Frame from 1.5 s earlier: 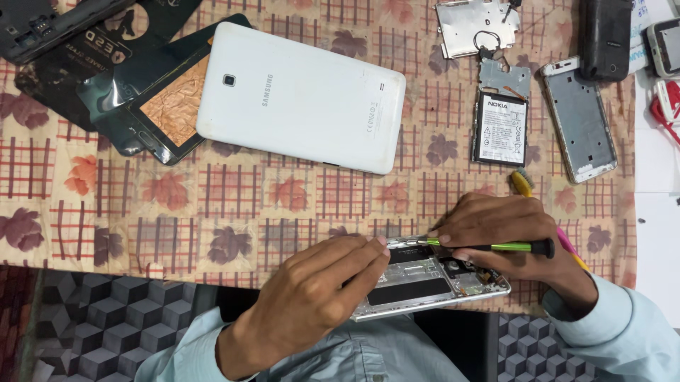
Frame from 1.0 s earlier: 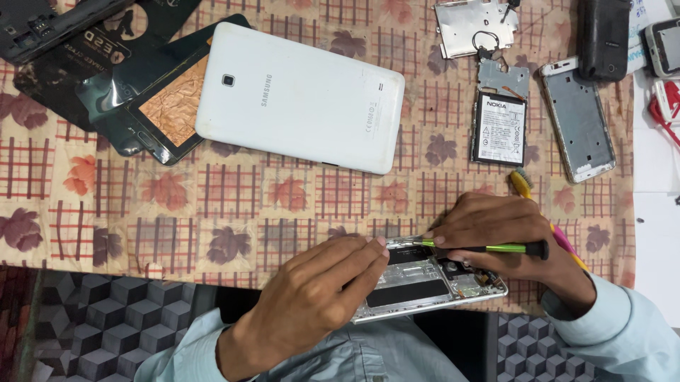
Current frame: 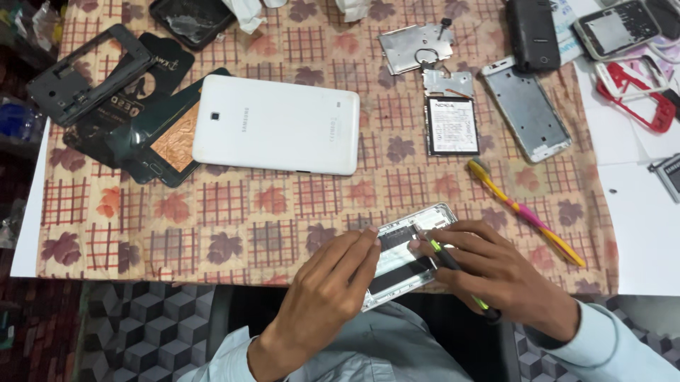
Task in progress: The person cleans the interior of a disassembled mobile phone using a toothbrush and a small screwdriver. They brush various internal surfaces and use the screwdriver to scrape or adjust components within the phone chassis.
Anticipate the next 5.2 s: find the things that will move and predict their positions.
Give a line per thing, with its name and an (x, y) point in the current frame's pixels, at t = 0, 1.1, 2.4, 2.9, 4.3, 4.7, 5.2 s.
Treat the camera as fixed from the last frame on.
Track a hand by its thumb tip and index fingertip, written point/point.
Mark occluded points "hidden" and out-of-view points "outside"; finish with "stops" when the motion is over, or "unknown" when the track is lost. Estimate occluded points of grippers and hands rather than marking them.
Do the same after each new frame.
open silver phone chassis with black strips: (402, 258) (419, 238) (425, 239) (426, 235) (417, 241) (387, 232) (404, 232)
green and black screwdriver: (455, 271) (476, 248) (607, 191) (425, 275) (484, 286) (453, 240) (464, 222)
left hand: (360, 268)/(375, 242) (391, 291)/(399, 258) (398, 302)/(397, 261) (398, 298)/(398, 259) (410, 309)/(399, 277) (427, 309)/(422, 280) (418, 312)/(402, 249)
right hand: (438, 290)/(438, 272) (464, 254)/(454, 244) (568, 197)/(578, 156) (407, 303)/(410, 266) (451, 293)/(460, 275) (420, 260)/(439, 242) (444, 255)/(448, 226)

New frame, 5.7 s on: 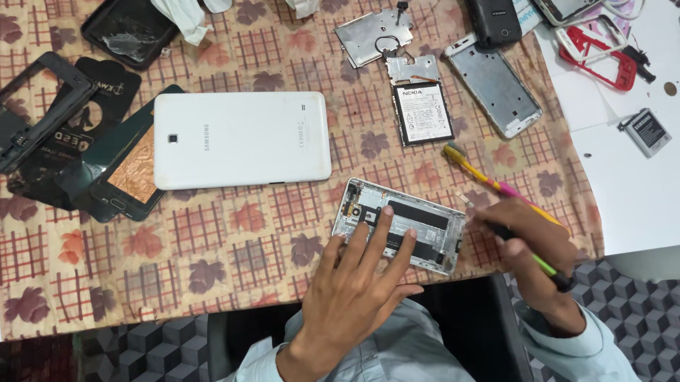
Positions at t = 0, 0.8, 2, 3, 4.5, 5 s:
open silver phone chassis with black strips: (399, 226) (410, 231) (416, 245) (418, 245) stops
green and black screwdriver: (521, 246) (519, 255) (521, 255) (512, 259) (491, 255) (491, 255)
left hand: (423, 292)/(411, 237) (419, 274)/(415, 207) (433, 290)/(393, 219) (431, 289)/(395, 218) (430, 289)/(396, 219) (430, 283)/(396, 218)
right hand: (521, 246)/(486, 211) (487, 242)/(479, 219) (486, 248)/(476, 226) (481, 250)/(468, 227) (464, 254)/(447, 224) (464, 253)/(447, 225)

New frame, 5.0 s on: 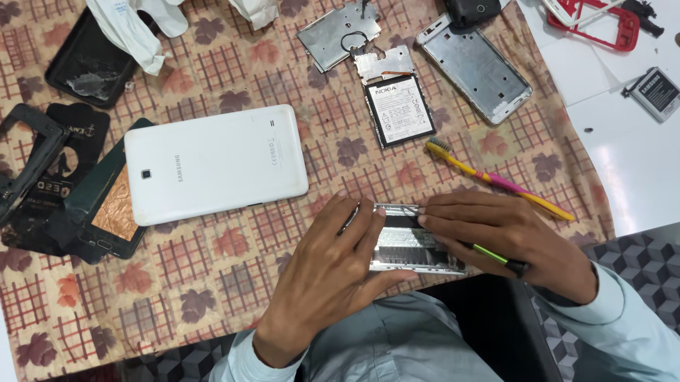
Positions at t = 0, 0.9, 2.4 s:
green and black screwdriver: (472, 246) (474, 240) (490, 241)
left hand: (412, 281)/(373, 216) (399, 284)/(383, 234) (395, 276)/(388, 238)
right hand: (446, 246)/(424, 219) (445, 240)/(430, 216) (457, 240)/(439, 218)

